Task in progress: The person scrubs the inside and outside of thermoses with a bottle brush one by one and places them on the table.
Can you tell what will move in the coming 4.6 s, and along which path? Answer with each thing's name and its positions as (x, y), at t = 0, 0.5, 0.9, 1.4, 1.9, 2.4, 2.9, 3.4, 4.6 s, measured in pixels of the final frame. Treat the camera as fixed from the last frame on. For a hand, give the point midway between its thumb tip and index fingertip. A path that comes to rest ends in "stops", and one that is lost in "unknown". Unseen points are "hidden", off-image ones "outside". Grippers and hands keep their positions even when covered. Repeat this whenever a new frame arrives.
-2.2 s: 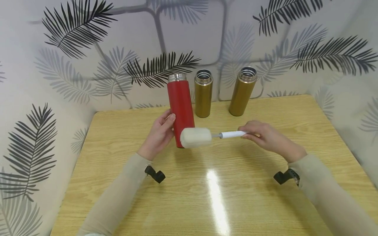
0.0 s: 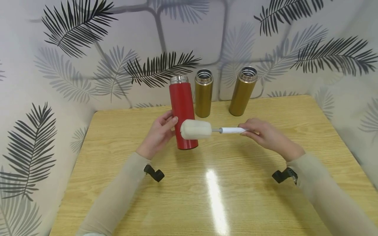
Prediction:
red thermos: (184, 113) (184, 112) (188, 119) (189, 124) (189, 121) (186, 114) (187, 116) (187, 125) (183, 116)
white sponge bottle brush: (225, 130) (226, 130) (229, 120) (231, 109) (229, 116) (226, 134) (228, 131) (228, 119) (225, 134)
left hand: (181, 114) (181, 112) (187, 118) (189, 119) (189, 117) (183, 113) (184, 114) (190, 122) (183, 115)
right hand: (237, 131) (238, 130) (241, 123) (243, 116) (239, 123) (237, 135) (239, 131) (240, 122) (237, 134)

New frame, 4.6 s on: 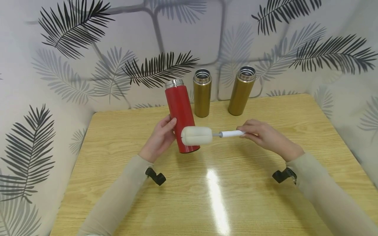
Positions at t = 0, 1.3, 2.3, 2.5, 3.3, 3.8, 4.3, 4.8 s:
red thermos: (182, 116) (187, 126) (182, 118) (181, 116) (186, 125) (188, 127) (188, 124) (182, 117)
white sponge bottle brush: (224, 134) (228, 112) (222, 132) (223, 135) (227, 119) (229, 111) (226, 123) (227, 135)
left hand: (182, 116) (188, 122) (180, 116) (179, 115) (185, 122) (187, 123) (187, 122) (181, 116)
right hand: (236, 134) (239, 117) (233, 132) (234, 135) (238, 121) (240, 116) (236, 126) (237, 135)

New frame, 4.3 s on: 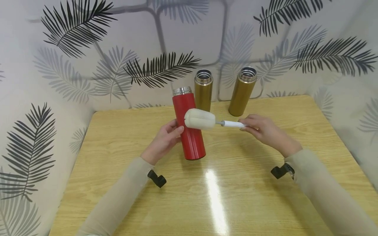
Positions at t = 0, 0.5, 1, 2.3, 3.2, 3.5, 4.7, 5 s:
red thermos: (189, 124) (183, 117) (173, 112) (171, 109) (170, 110) (160, 109) (111, 106) (113, 106)
white sponge bottle brush: (227, 124) (228, 135) (233, 140) (219, 135) (222, 137) (226, 133) (240, 129) (239, 130)
left hand: (187, 122) (182, 116) (173, 112) (174, 111) (173, 113) (165, 111) (121, 107) (121, 107)
right hand: (237, 126) (237, 136) (245, 138) (232, 134) (235, 135) (242, 135) (263, 123) (263, 123)

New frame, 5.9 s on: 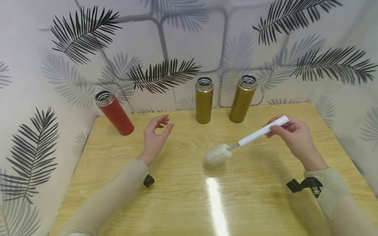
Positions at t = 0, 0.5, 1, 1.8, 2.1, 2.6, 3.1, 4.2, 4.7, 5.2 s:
white sponge bottle brush: (245, 141) (246, 139) (248, 139) (251, 143) (252, 142) (254, 144) (255, 142) (258, 133) (270, 107) (256, 99)
gold thermos: (204, 100) (204, 100) (204, 100) (204, 100) (204, 100) (203, 103) (201, 118) (199, 142) stops
left hand: (173, 120) (188, 114) (197, 109) (204, 100) (205, 100) (204, 102) (201, 115) (200, 139) stops
right hand: (265, 125) (267, 122) (269, 122) (269, 122) (270, 122) (271, 122) (272, 120) (279, 114) (305, 91) (298, 78)

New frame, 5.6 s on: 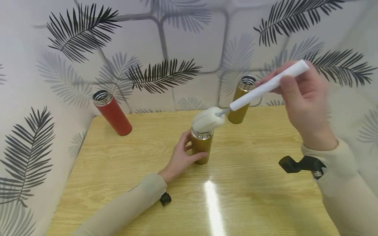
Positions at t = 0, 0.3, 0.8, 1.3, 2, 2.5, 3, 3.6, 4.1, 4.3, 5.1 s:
white sponge bottle brush: (239, 103) (235, 105) (242, 102) (241, 108) (232, 115) (229, 120) (218, 126) (227, 121) (218, 125) (218, 126) (236, 118)
gold thermos: (201, 142) (201, 142) (200, 138) (199, 135) (201, 134) (202, 134) (210, 131) (204, 131) stops
left hand: (202, 140) (203, 140) (203, 135) (202, 135) (201, 135) (201, 136) (208, 133) (202, 133) (206, 132) (207, 131) (204, 133)
right hand: (271, 79) (263, 80) (270, 76) (266, 82) (254, 97) (250, 102) (234, 113) (249, 105) (236, 113) (235, 112) (261, 101)

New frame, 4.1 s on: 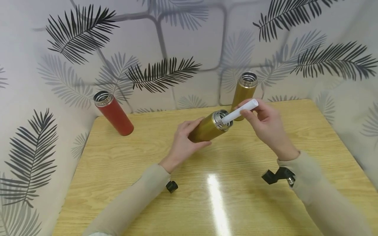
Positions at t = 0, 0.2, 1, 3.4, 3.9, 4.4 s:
white sponge bottle brush: (219, 123) (219, 124) (236, 115) (283, 92) (259, 93) (249, 96)
gold thermos: (210, 128) (210, 127) (208, 129) (188, 124) (191, 127) (197, 129)
left hand: (207, 130) (209, 129) (205, 131) (190, 123) (194, 121) (199, 125)
right hand: (237, 110) (236, 109) (261, 98) (322, 80) (293, 89) (285, 89)

